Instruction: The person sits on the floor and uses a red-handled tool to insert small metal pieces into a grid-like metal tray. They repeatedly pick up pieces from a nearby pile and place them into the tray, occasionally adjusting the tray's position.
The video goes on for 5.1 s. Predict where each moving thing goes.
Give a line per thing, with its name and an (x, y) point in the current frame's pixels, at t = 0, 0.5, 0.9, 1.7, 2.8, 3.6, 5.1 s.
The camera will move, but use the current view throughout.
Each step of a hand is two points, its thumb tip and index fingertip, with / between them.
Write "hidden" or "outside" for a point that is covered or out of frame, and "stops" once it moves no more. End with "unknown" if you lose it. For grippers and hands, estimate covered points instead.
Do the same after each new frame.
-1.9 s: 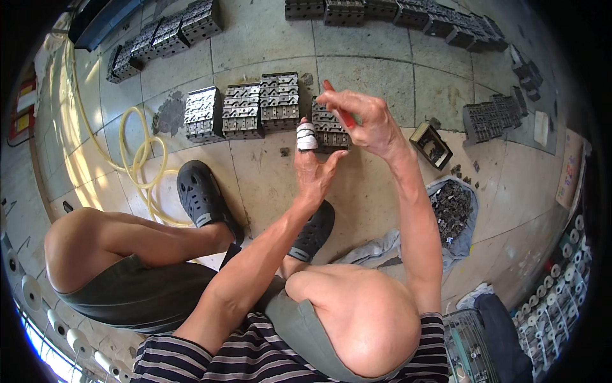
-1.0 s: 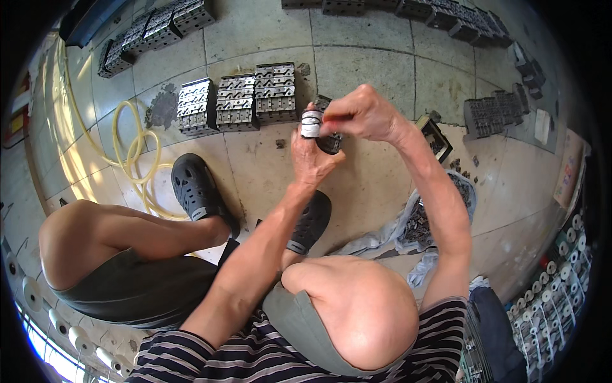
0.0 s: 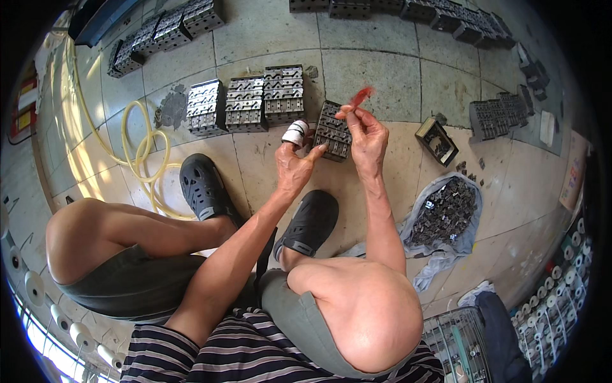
red T-handle hex key: (361, 98) (376, 104) (365, 105) (361, 114) (356, 126) (331, 176) (369, 93)
left hand: (323, 147)/(310, 130) (323, 148)/(310, 128) (321, 139)/(315, 117) (332, 121)/(332, 110) (332, 123)/(335, 115) (334, 124)/(341, 113) (337, 89)/(328, 72)
right hand: (347, 111)/(343, 108) (358, 112)/(358, 107) (345, 116)/(348, 111) (344, 118)/(343, 113) (347, 128)/(347, 121) (339, 153)/(333, 146) (349, 110)/(351, 106)

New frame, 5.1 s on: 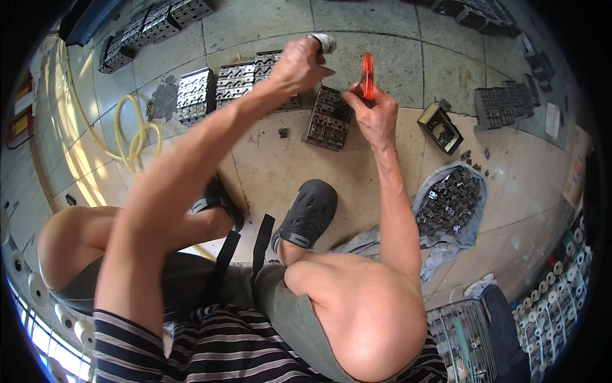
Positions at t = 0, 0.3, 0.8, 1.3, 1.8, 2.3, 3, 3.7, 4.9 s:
red T-handle hex key: (368, 77) (363, 79) (374, 73) (373, 79) (372, 86) (380, 90) (367, 77) (370, 77) (393, 100)
left hand: (333, 73)/(324, 56) (232, 108)/(225, 96) (283, 169)/(278, 148) (313, 146)/(309, 116) (314, 149)/(311, 124) (321, 148)/(315, 111) (317, 145)/(313, 108) (314, 140)/(312, 105) (317, 144)/(309, 109)
right hand: (346, 94)/(349, 91) (345, 92)/(348, 88) (351, 100)/(357, 94) (368, 87)/(369, 85) (378, 91)/(395, 99) (376, 87)/(381, 81) (371, 85)/(382, 82) (348, 64)/(352, 76) (377, 91)/(384, 96)

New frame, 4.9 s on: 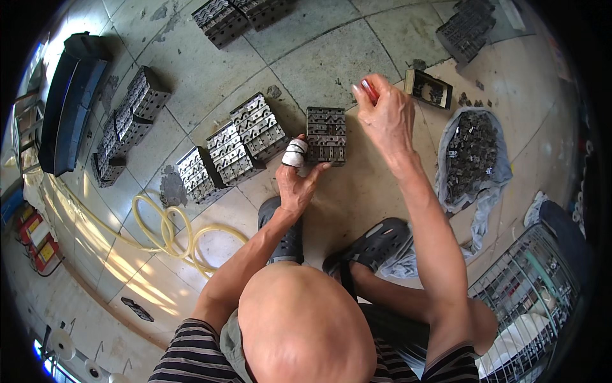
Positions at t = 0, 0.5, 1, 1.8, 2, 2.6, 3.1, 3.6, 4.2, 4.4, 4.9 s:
red T-handle hex key: (369, 91) (349, 120) (373, 101) (352, 89) (328, 83) (342, 93) (352, 101) (356, 94) (352, 99) (356, 90) (364, 166)
left hand: (326, 164)/(302, 138) (323, 163)/(302, 141) (323, 167)/(303, 146) (344, 167)/(301, 131) (350, 166)/(302, 127) (348, 155)/(321, 124) (337, 164)/(302, 129) (330, 161)/(304, 129) (339, 111)/(343, 100) (343, 111)/(345, 101) (344, 115)/(350, 113)
right hand: (350, 91)/(360, 91) (337, 115)/(347, 117) (361, 84)/(359, 82) (343, 86)/(345, 87) (330, 82)/(331, 87) (302, 118)/(334, 120) (339, 114)/(344, 108) (339, 111)/(341, 106) (339, 110)/(343, 105) (341, 107)/(343, 102) (346, 140)/(343, 129)

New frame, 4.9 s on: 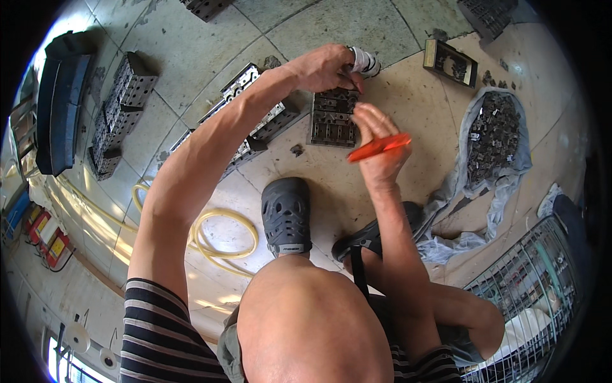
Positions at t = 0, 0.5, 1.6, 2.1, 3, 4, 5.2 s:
red T-handle hex key: (379, 147) (384, 76) (365, 73) (364, 80) (342, 89) (355, 92) (357, 74)
left hand: (356, 88)/(362, 85) (342, 102)/(345, 81) (318, 131)/(306, 110) (340, 147)/(311, 112) (340, 147)/(325, 99) (342, 151)/(316, 98) (361, 146)/(324, 97)
right hand: (358, 117)/(354, 105) (352, 96)/(353, 92) (343, 98)/(344, 93) (338, 98)/(340, 96) (359, 91)/(361, 81) (349, 104)/(333, 89) (336, 77)/(340, 65)

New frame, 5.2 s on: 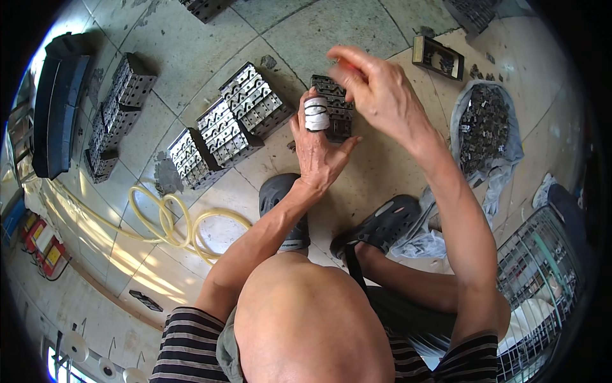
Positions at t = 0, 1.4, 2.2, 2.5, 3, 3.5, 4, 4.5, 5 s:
red T-handle hex key: (350, 68) (370, 71) (366, 107) (341, 135) (383, 59) (376, 65) (362, 59) (374, 67) (354, 66)
left hand: (355, 140)/(318, 94) (334, 94)/(340, 78) (337, 99)/(343, 87) (341, 102)/(348, 91) (347, 88)/(346, 74) (348, 75)/(343, 64) (349, 83)/(342, 65) (349, 83)/(343, 57) (335, 141)/(300, 97)
right hand: (331, 71)/(334, 61) (347, 94)/(348, 86) (350, 106)/(353, 101) (343, 126)/(344, 110) (360, 80)/(361, 75) (351, 81)/(353, 79) (350, 80)/(353, 77) (353, 90)/(353, 82) (365, 77)/(364, 61)

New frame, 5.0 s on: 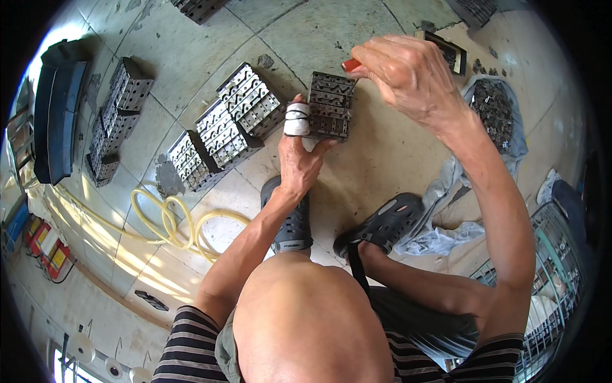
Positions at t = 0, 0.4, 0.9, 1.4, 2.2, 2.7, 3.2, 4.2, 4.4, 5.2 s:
red T-handle hex key: (353, 64) (355, 60) (354, 50) (387, 90) (337, 124) (365, 97) (402, 74) (373, 72) (384, 65) (362, 74)
left hand: (335, 140)/(299, 96) (332, 141)/(301, 95) (333, 140)/(301, 97) (277, 171)/(269, 154) (288, 151)/(280, 133) (314, 108)/(307, 84) (337, 105)/(343, 93) (337, 97)/(338, 76) (340, 91)/(332, 60) (345, 90)/(327, 65)
right hand: (364, 75)/(363, 58) (340, 86)/(351, 86) (339, 67)/(343, 61) (356, 102)/(355, 98) (332, 124)/(330, 117) (351, 106)/(354, 95) (378, 79)/(387, 71) (362, 79)/(362, 68) (358, 79)/(360, 78) (350, 90)/(347, 81)

